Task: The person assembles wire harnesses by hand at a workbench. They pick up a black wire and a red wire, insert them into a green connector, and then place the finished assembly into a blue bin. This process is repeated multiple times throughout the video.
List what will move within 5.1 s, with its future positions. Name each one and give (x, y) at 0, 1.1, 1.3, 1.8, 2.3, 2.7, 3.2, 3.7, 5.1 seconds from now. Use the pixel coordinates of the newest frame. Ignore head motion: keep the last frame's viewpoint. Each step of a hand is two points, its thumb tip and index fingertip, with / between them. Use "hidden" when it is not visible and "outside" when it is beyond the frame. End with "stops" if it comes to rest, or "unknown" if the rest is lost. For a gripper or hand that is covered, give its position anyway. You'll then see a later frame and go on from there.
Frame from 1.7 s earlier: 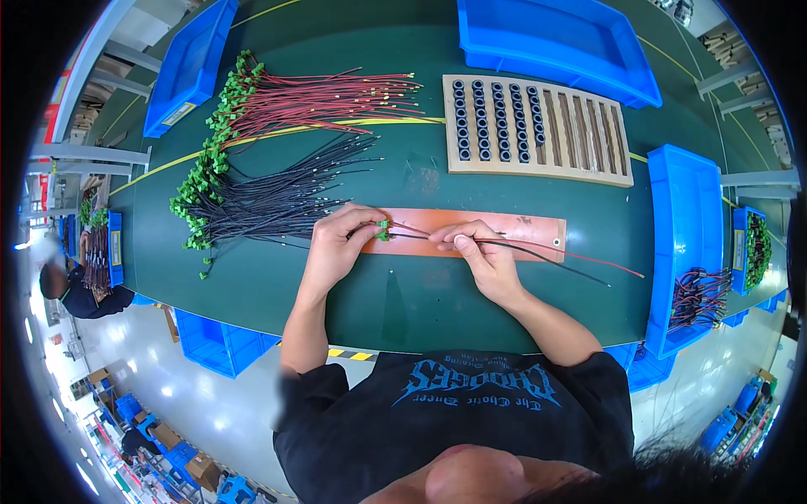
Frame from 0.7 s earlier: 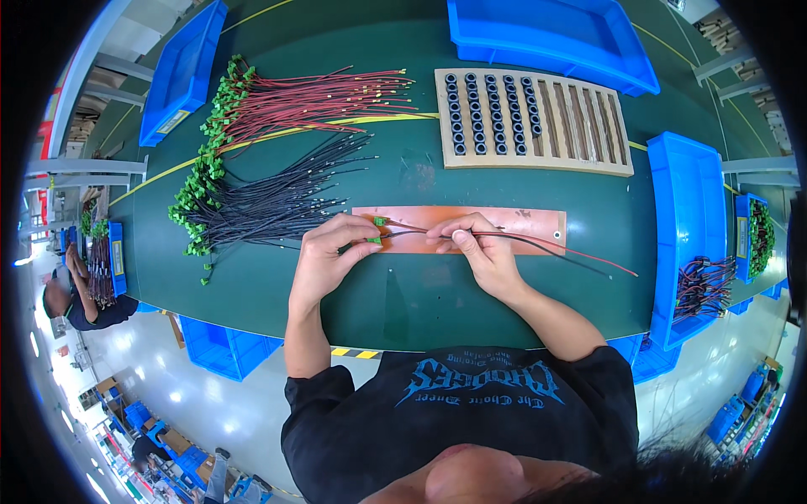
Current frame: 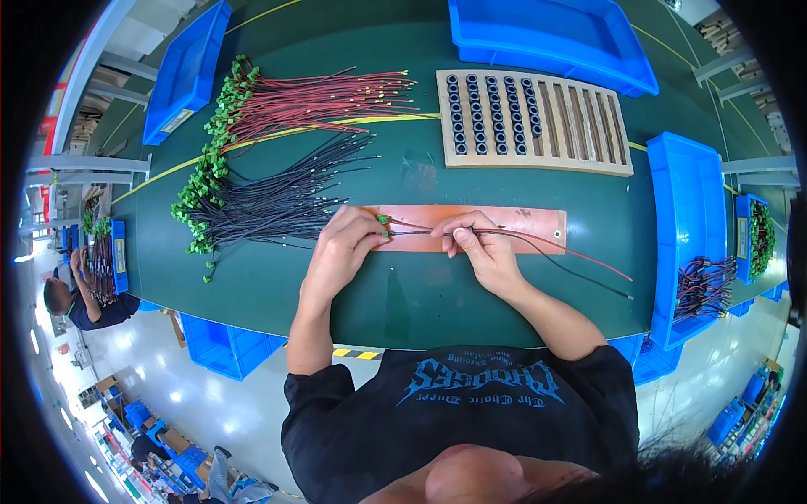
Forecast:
red and black wire harness with green connectors and ferrite ring: (474, 231) (443, 231) (453, 233) (451, 229) (451, 238) (482, 214) stops
left hand: (381, 237)/(383, 223) (348, 177)/(356, 149) (407, 201)/(419, 187) (349, 177)/(359, 159) (442, 194)/(439, 190) (442, 195)/(439, 195) (450, 206)/(445, 206) (450, 227)/(450, 226) (472, 227)/(465, 225)
right hand: (456, 230)/(443, 230) (435, 240)/(432, 227) (440, 243)/(434, 228) (449, 237)/(441, 227) (454, 248)/(453, 235) (490, 222)/(493, 214) (496, 216)/(499, 214) (498, 216)/(500, 214) (499, 218)/(495, 203)

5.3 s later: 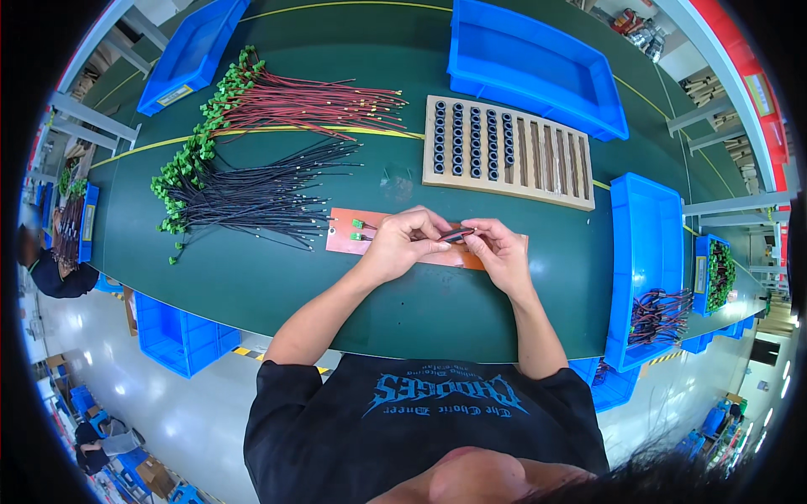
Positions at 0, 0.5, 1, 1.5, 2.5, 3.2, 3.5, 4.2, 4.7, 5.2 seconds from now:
red and black wire harness with green connectors and ferrite ring: (455, 236) (443, 253) (469, 252) (456, 244) (454, 245) (445, 245) (441, 248) (445, 243) stops
left hand: (444, 243)/(436, 243) (450, 263)/(445, 241) (460, 263)/(464, 254) (461, 249)/(463, 249) (456, 247)/(456, 250) (455, 249)/(456, 249) (446, 224)/(452, 224) (429, 245)/(435, 238) (431, 254)/(437, 240) (442, 251)/(440, 241)
right hand: (468, 238)/(465, 225) (459, 251)/(460, 247) (501, 247)/(497, 246) (486, 243)/(477, 240) (482, 242)/(471, 243) (471, 246)/(469, 246) (476, 244)/(482, 245) (478, 245)/(484, 245) (481, 244)/(487, 244) (489, 247)/(494, 246)

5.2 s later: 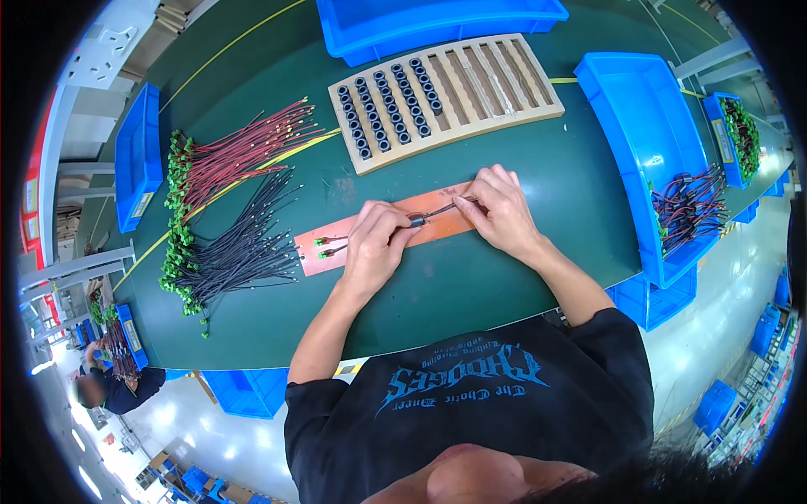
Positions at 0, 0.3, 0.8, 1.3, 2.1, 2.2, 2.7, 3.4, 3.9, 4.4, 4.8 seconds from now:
red and black wire harness with green connectors and ferrite ring: (416, 219) (414, 221) (418, 220) (419, 218) (414, 220) (416, 220) (445, 266) (446, 263) (444, 263) (438, 254) (441, 261)
left hand: (413, 229)/(404, 221) (412, 228)/(401, 212) (419, 230)/(408, 210) (455, 208)/(452, 204) (424, 208)/(422, 205) (412, 226)/(412, 219) (448, 279)/(459, 257) (453, 275)/(459, 261) (436, 254)/(461, 250) (433, 246)/(454, 255) (431, 245)/(456, 250)
right hand: (461, 203)/(466, 200) (463, 202)/(474, 203) (469, 199)/(481, 202) (469, 198)/(481, 201) (471, 201)/(485, 202) (464, 201)/(477, 199) (455, 204)/(459, 202) (455, 201)/(462, 209) (465, 191)/(458, 202) (465, 193)/(460, 208) (448, 196)/(435, 201)

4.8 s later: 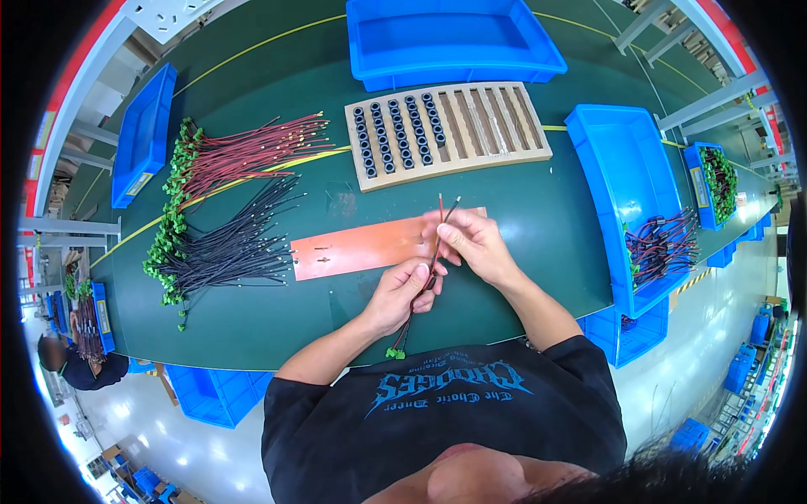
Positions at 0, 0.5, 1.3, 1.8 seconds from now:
left hand: (421, 264)/(443, 273) (437, 287)/(445, 272) stops
right hand: (442, 220)/(429, 224) (451, 220)/(440, 232) (458, 213)/(454, 226) (454, 212)/(451, 223)

